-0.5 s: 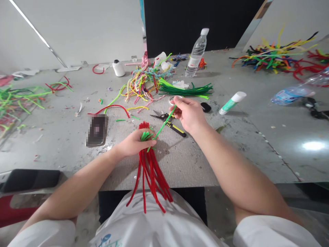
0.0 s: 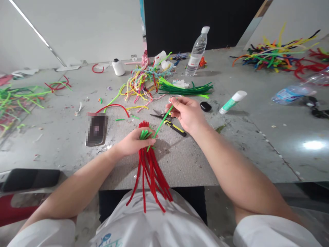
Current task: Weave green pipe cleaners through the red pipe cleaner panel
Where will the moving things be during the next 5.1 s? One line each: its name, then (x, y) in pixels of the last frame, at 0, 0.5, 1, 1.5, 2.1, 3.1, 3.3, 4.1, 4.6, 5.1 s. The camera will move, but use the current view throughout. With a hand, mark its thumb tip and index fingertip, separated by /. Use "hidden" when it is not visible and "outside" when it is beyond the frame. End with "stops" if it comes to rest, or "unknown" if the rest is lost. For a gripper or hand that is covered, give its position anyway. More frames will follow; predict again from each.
long green pipe cleaner: (165, 117) (163, 115) (164, 114) (164, 113) (164, 114) (160, 110) (160, 110) (158, 111) (160, 111) (161, 109)
left hand: (161, 143)/(150, 142) (158, 139)/(154, 133) (158, 139)/(153, 133) (158, 139)/(153, 133) (159, 140)/(153, 136) (159, 135)/(151, 135) (160, 136)/(152, 137) (159, 140)/(152, 139) stops
right hand: (164, 95)/(169, 102) (150, 113)/(157, 116) (148, 117)/(155, 119) (150, 113)/(153, 120) (148, 113)/(153, 122) (146, 129)/(151, 125) (145, 130)/(151, 126) (145, 123)/(153, 123) (147, 116)/(157, 121) (147, 116)/(154, 122)

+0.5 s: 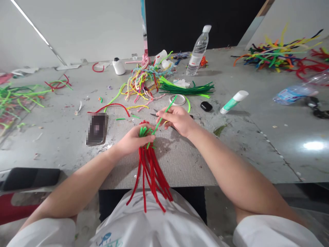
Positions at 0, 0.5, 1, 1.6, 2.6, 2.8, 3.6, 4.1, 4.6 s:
left hand: (159, 139)/(154, 132) (159, 139)/(154, 133) (159, 139)/(153, 133) (159, 139)/(154, 135) (160, 135)/(151, 135) (161, 136)/(153, 137) stops
right hand: (151, 113)/(157, 116) (149, 116)/(156, 119) (151, 112)/(154, 120) (149, 113)/(153, 121) (146, 129)/(152, 124) (145, 129)/(152, 126) (146, 123)/(153, 123) (148, 116)/(157, 121) (148, 116)/(155, 122)

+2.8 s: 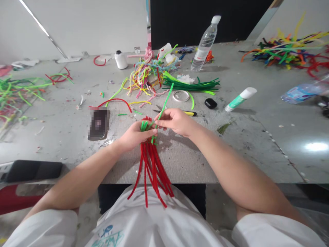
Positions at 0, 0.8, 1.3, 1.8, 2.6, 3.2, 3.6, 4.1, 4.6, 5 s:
bunch of short green pipe cleaner pieces: (144, 126) (146, 128) (145, 127) (145, 127) (146, 133) stops
left hand: (164, 132)/(155, 133) (162, 136)/(155, 136) (162, 134)/(152, 135) (161, 134)/(154, 135) (156, 126)/(155, 129) (159, 130)/(157, 134) stops
right hand: (148, 125)/(154, 122) (148, 118)/(156, 119) (151, 111)/(160, 117) (151, 111)/(158, 118) (147, 122)/(150, 124) (146, 122)/(154, 128) (147, 124)/(154, 124) stops

